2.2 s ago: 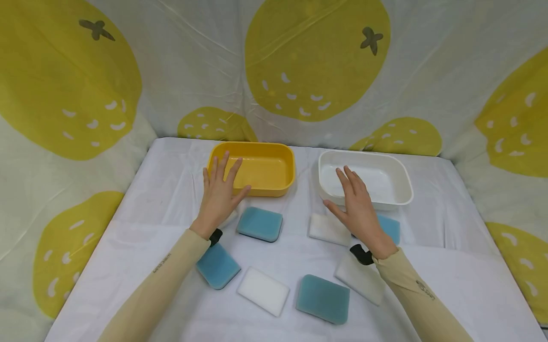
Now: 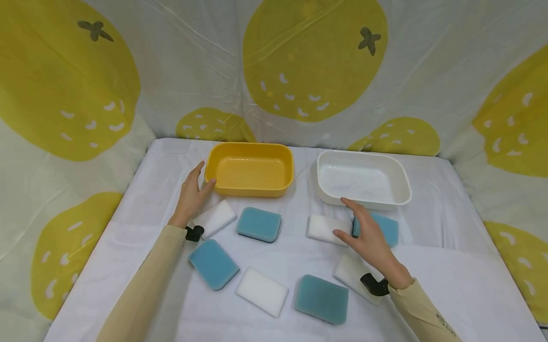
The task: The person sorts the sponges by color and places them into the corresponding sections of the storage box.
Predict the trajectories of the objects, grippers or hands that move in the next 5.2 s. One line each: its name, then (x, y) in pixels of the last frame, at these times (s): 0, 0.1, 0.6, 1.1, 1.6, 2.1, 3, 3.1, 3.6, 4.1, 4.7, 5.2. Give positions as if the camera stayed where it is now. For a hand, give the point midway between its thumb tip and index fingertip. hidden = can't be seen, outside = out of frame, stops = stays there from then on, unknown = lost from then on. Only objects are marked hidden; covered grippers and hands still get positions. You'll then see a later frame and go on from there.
white sponge: (329, 229) (329, 229) (329, 229) (329, 229) (327, 228) (328, 229) (324, 217) (323, 215) (313, 207) (299, 194) (289, 184) (284, 177)
right hand: (344, 216) (343, 218) (339, 226) (337, 230) (340, 232) (340, 232) (336, 220) (335, 218) (325, 210) (312, 200) (302, 189) (296, 181)

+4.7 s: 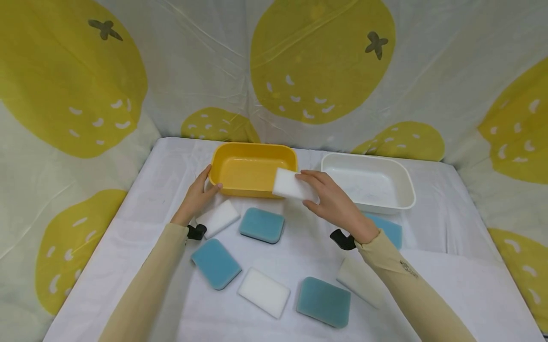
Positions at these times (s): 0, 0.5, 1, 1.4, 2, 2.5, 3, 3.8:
white sponge: (294, 185) (289, 179) (281, 173) (274, 170) (267, 171) (265, 173) (265, 176) (269, 182)
right hand: (306, 190) (301, 182) (291, 176) (284, 173) (277, 174) stops

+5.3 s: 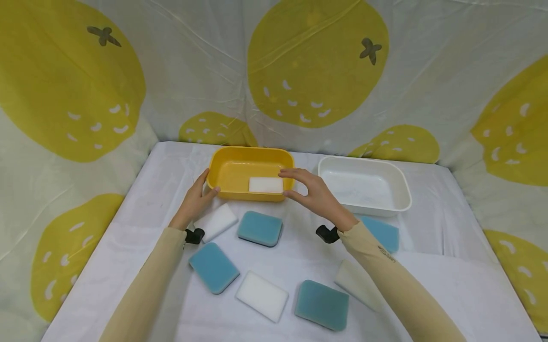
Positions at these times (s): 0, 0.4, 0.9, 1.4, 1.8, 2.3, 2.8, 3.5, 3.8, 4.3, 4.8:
right hand: (287, 185) (298, 189) (316, 198) (338, 207) (349, 213) (359, 221) (369, 228) (375, 241) (377, 248) (379, 257) (373, 263)

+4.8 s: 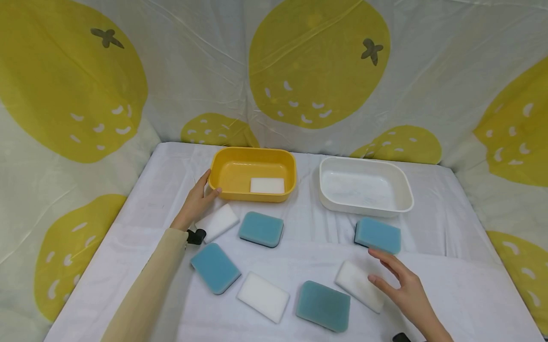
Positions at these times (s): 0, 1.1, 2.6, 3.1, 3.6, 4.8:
white sponge: (361, 286) (361, 286) (361, 258) (353, 240) (343, 231) (323, 198)
right hand: (375, 264) (367, 286) (367, 260) (360, 243) (349, 235) (330, 201)

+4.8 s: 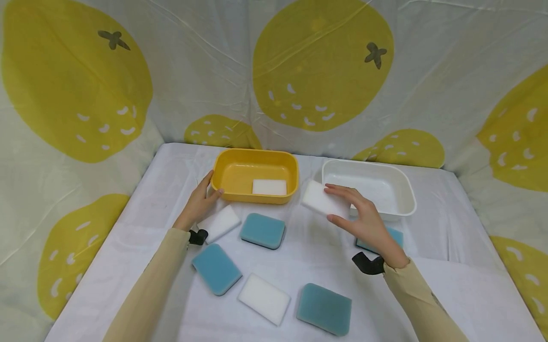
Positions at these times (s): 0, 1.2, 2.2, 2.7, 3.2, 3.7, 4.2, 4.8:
white sponge: (325, 200) (302, 177) (286, 169) (277, 167) (274, 166) stops
right hand: (333, 204) (308, 179) (291, 170) (283, 168) (279, 169) stops

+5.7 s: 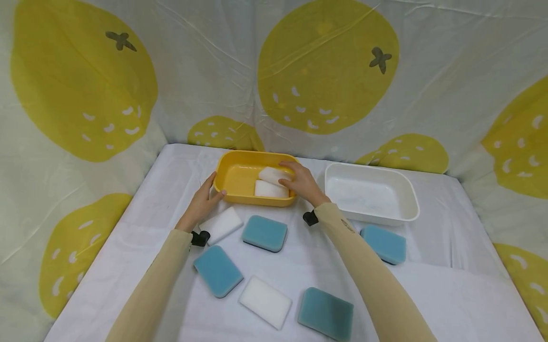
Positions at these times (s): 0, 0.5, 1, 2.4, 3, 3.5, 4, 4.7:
right hand: (284, 172) (290, 171) (296, 175) (295, 207) (293, 222) (292, 234) (290, 249) (281, 279)

